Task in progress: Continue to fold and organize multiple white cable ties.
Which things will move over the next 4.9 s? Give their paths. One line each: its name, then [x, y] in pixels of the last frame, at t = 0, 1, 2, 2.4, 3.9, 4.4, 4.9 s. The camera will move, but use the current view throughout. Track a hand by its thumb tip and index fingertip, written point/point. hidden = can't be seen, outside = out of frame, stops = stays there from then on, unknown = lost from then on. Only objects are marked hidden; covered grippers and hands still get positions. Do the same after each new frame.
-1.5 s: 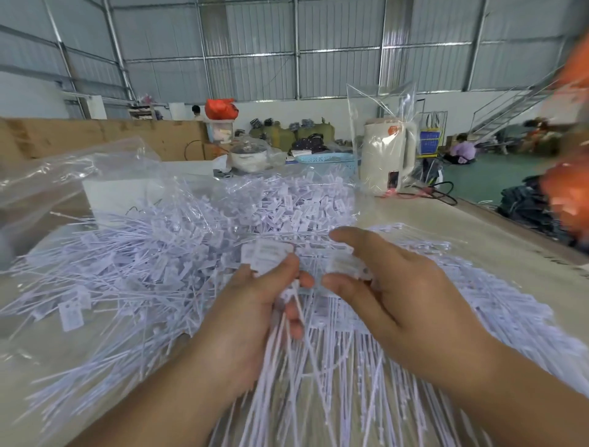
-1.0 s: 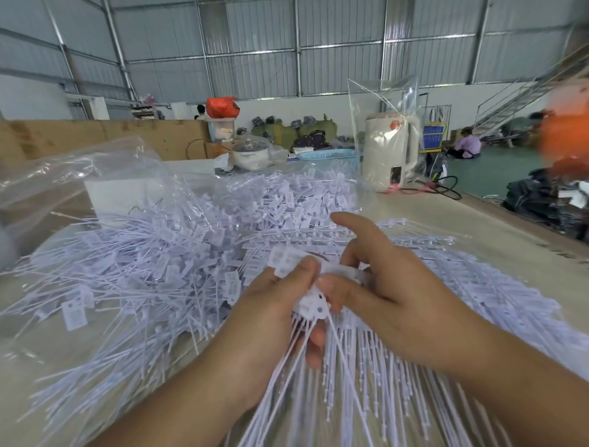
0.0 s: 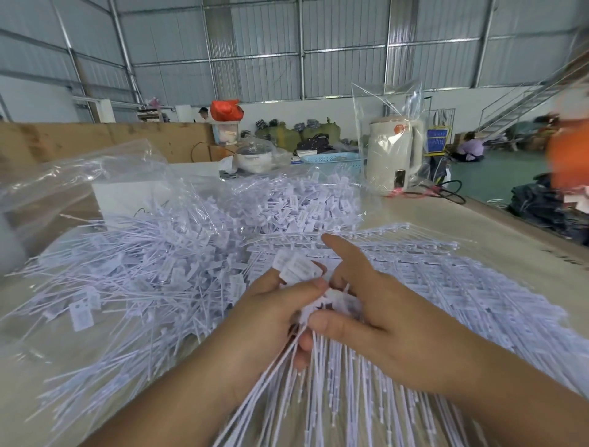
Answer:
bunch of white cable ties: [308, 309] [314, 314] [275, 301] [316, 316] [302, 287] [309, 285] [329, 264]
left hand: [330, 285]/[326, 284] [339, 271]/[344, 277] [289, 254]/[303, 275] [333, 271]/[349, 289] [310, 245]/[296, 236] [241, 208]/[258, 213] [297, 249]/[283, 221]
right hand: [315, 317]/[314, 236] [313, 304]/[310, 264] [358, 232]/[379, 278] [335, 257]/[332, 266] [282, 372]/[298, 371] [301, 332]/[307, 334] [299, 314]/[327, 323]

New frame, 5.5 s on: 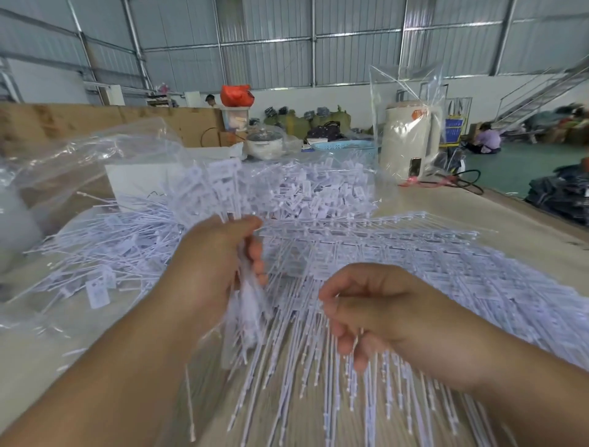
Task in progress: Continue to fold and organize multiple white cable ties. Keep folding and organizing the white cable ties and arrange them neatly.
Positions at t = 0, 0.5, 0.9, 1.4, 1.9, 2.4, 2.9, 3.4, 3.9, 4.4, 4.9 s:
bunch of white cable ties: [230, 235] [232, 248] [269, 258] hidden hidden hidden hidden hidden hidden hidden hidden
strip of white tagged cable ties: hidden hidden hidden [326, 257] [347, 254] [365, 255] [355, 262] [342, 255] [354, 224] [351, 203] [346, 203]
left hand: [257, 218]/[256, 235] [221, 265]/[212, 260] [265, 268]/[253, 220] [292, 245]/[296, 236] [318, 256]/[313, 262] [348, 257]/[335, 270] [340, 260]/[317, 292] [309, 245]/[300, 268] [336, 221]/[323, 248] [335, 215]/[339, 232] [310, 239]/[296, 259]
right hand: [316, 319]/[320, 316] [338, 313]/[331, 290] [353, 283]/[350, 273] [353, 290]/[359, 300] [351, 302]/[352, 294] [362, 269]/[395, 289] [368, 268]/[384, 284] [336, 314]/[359, 286] [363, 256]/[377, 247] [362, 250]/[356, 245] [390, 235]/[390, 254]

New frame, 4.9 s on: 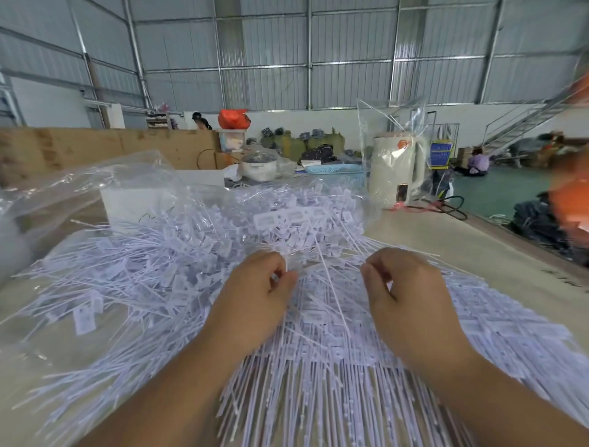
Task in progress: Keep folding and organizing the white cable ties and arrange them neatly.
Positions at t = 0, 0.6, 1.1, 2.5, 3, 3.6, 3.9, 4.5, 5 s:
strip of white tagged cable ties: [327, 235] [322, 241] [326, 238] [334, 240] [315, 273] [328, 294] [323, 283] [321, 271] [312, 276]
left hand: [293, 268]/[279, 288] [302, 259]/[309, 248] [293, 230]/[314, 219] [286, 228]/[300, 243] [313, 278]/[311, 279] [306, 270]/[307, 283] [309, 270]/[309, 280] [297, 248]/[302, 278] [281, 244]/[300, 264]
right hand: [367, 266]/[367, 285] [345, 276]/[340, 282] [303, 313]/[309, 329] [330, 292]/[319, 268] [317, 319]/[301, 247] [340, 292]/[349, 302] [332, 289]/[326, 259] [340, 275]/[340, 273] [323, 281]/[322, 276]

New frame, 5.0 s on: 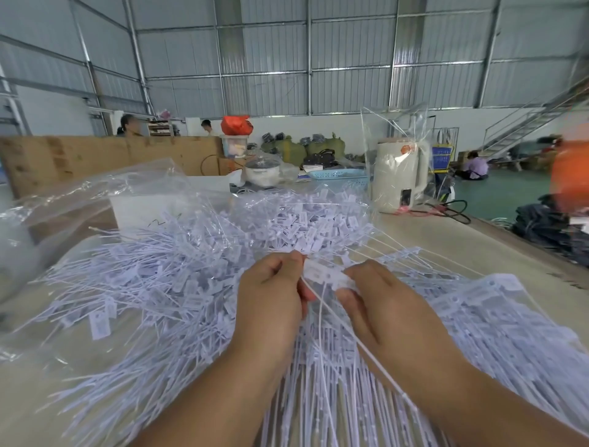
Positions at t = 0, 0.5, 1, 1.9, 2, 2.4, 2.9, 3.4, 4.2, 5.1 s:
strip of white tagged cable ties: [327, 281] [325, 287] [338, 306] [341, 308] [344, 307] [351, 280] [348, 279] [339, 307] [338, 303] [335, 280]
left hand: [295, 249]/[314, 269] [288, 248]/[304, 256] [346, 293]/[343, 300] [336, 294]/[351, 297] [334, 289]/[352, 295] [332, 269]/[347, 268] [337, 274]/[353, 276] [330, 284]/[343, 302] [331, 281]/[335, 289] [315, 257]/[323, 260]
right hand: [338, 286]/[336, 281] [344, 288]/[329, 283] [338, 310]/[329, 278] [341, 312]/[359, 328] [344, 305]/[371, 323] [355, 275]/[364, 282] [343, 274]/[341, 265] [329, 315]/[323, 262] [347, 306]/[349, 299] [355, 278]/[360, 276]

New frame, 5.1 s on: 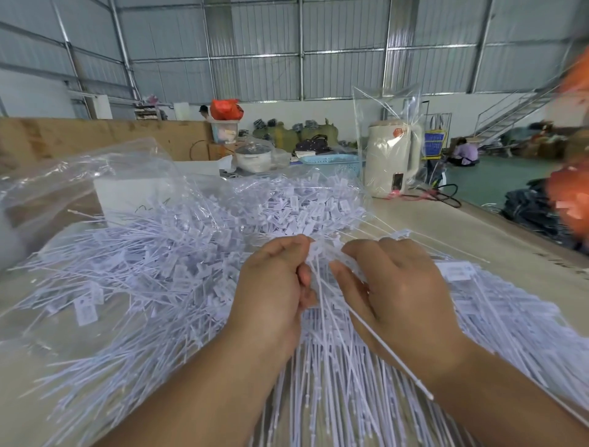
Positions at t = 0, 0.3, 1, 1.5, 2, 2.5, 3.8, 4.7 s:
strip of white tagged cable ties: [324, 260] [326, 259] [348, 252] [336, 273] [345, 281] [321, 261] [338, 284] [344, 273]
left hand: [304, 238]/[312, 241] [308, 237]/[325, 241] [336, 251]/[349, 259] [333, 249]/[346, 259] [343, 256]/[351, 265] [293, 247]/[300, 249] [331, 268]/[342, 271] [348, 268]/[359, 264]
right hand: [344, 257]/[349, 255] [344, 256]/[350, 253] [355, 261]/[356, 232] [343, 262]/[343, 270] [349, 263]/[351, 262] [353, 255]/[352, 253] [333, 281]/[328, 290] [346, 272]/[332, 275]

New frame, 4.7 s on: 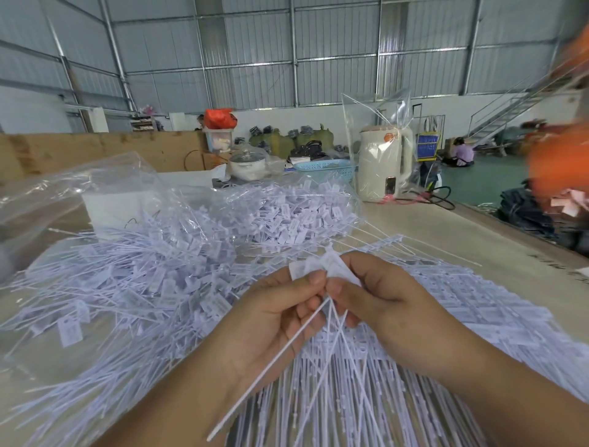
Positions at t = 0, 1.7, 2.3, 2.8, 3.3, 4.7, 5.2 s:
strip of white tagged cable ties: [328, 286] [311, 304] [310, 291] [312, 291] [309, 296] [312, 296] [300, 280]
left hand: [331, 281]/[342, 276] [334, 287]/[340, 310] [317, 259]/[308, 281] [307, 253]/[323, 277] [328, 278]/[325, 276] [325, 278]/[318, 288] [312, 265]/[308, 282]
right hand: [330, 285]/[316, 288] [304, 324]/[304, 269] [319, 292]/[343, 308] [319, 297]/[309, 259] [318, 304]/[314, 305] [321, 302]/[360, 319] [338, 273]/[339, 276]

